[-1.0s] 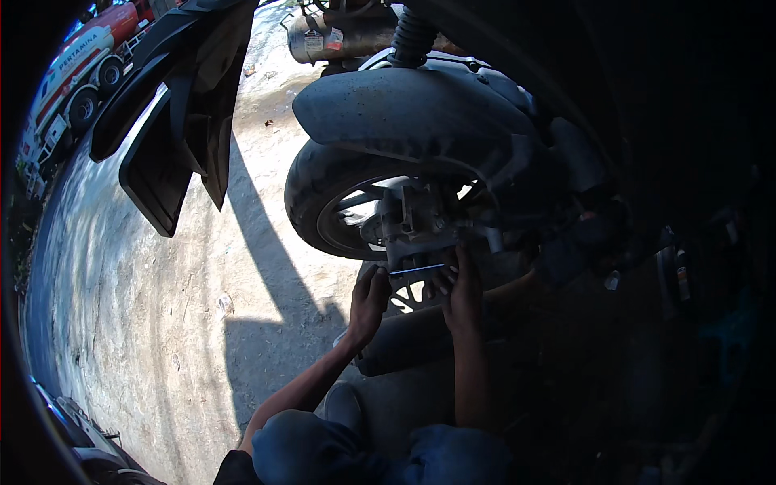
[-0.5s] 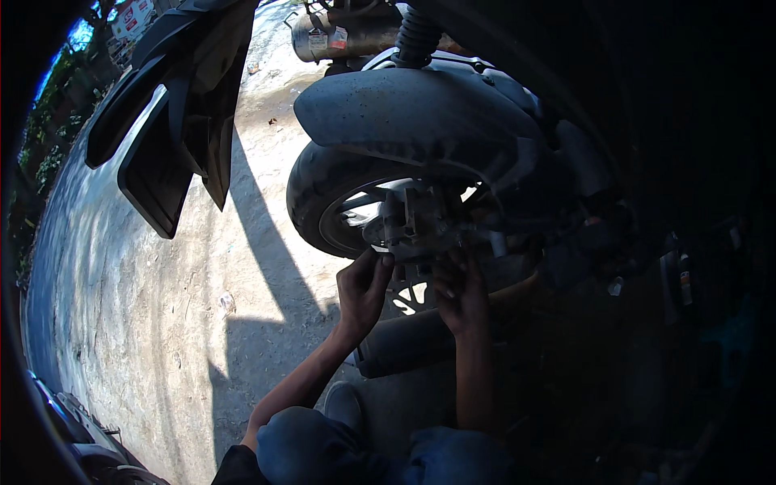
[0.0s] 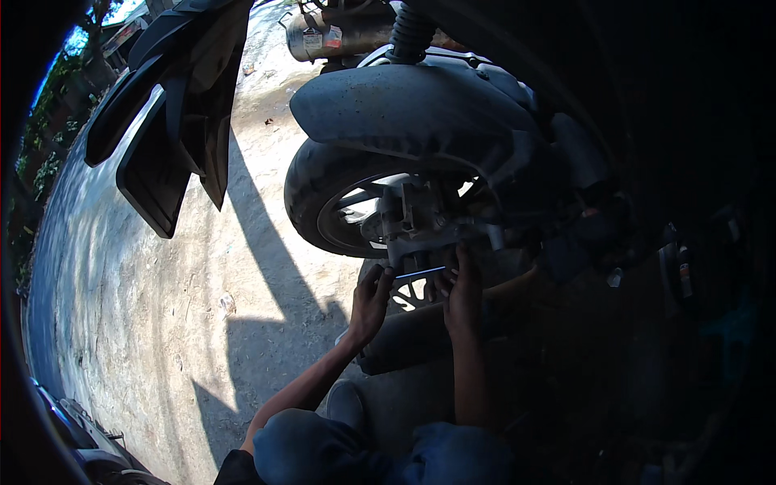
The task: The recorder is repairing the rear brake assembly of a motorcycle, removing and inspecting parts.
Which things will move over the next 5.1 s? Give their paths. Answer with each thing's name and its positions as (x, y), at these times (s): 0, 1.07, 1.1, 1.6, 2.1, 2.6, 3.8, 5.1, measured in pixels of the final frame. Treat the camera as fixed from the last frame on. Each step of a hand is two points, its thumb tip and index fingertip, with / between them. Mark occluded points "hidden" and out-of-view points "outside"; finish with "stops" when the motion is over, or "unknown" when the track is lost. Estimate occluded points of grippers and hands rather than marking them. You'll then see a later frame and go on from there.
slim metal wrench: (418, 273) (411, 266) (410, 266) (411, 254) (399, 281) (342, 238) hidden hidden
left hand: (389, 270)/(392, 281) (376, 264)/(382, 273) (374, 263)/(381, 269) (381, 245)/(382, 256) (380, 290)/(395, 294) (347, 241)/(371, 256) (440, 224)/(424, 174) (439, 227)/(430, 169)
right hand: (462, 245)/(451, 262) (459, 239)/(451, 264) (461, 239)/(452, 264) (468, 238)/(460, 259) (448, 258)/(436, 284) (463, 229)/(446, 241) (462, 227)/(449, 229) (460, 228)/(456, 229)

